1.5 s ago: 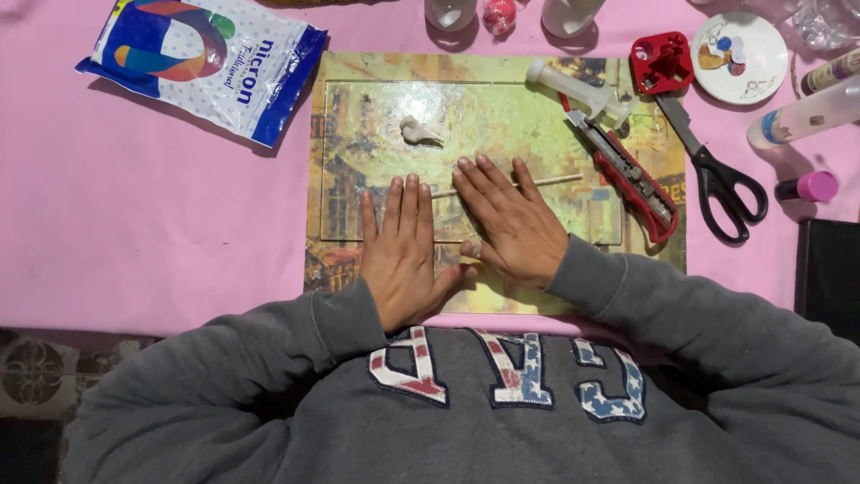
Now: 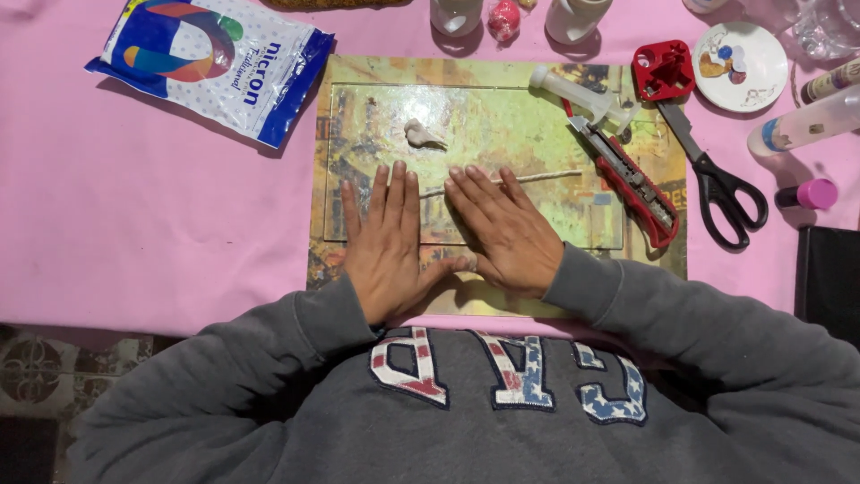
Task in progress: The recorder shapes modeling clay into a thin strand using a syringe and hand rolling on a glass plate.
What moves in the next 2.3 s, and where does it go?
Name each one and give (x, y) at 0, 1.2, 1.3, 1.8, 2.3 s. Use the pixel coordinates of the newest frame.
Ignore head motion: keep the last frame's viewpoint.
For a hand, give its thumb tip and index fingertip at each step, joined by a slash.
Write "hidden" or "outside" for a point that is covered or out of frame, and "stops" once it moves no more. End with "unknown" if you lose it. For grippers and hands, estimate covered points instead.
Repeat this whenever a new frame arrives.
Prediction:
left hand: (465, 261)/(412, 175) (418, 184)/(415, 179) (416, 176)/(416, 170) (413, 182)/(414, 169) (484, 271)/(446, 190)
right hand: (446, 267)/(443, 183) (557, 182)/(560, 160) (556, 176)/(561, 170) (556, 192)/(556, 175) (522, 230)/(544, 160)

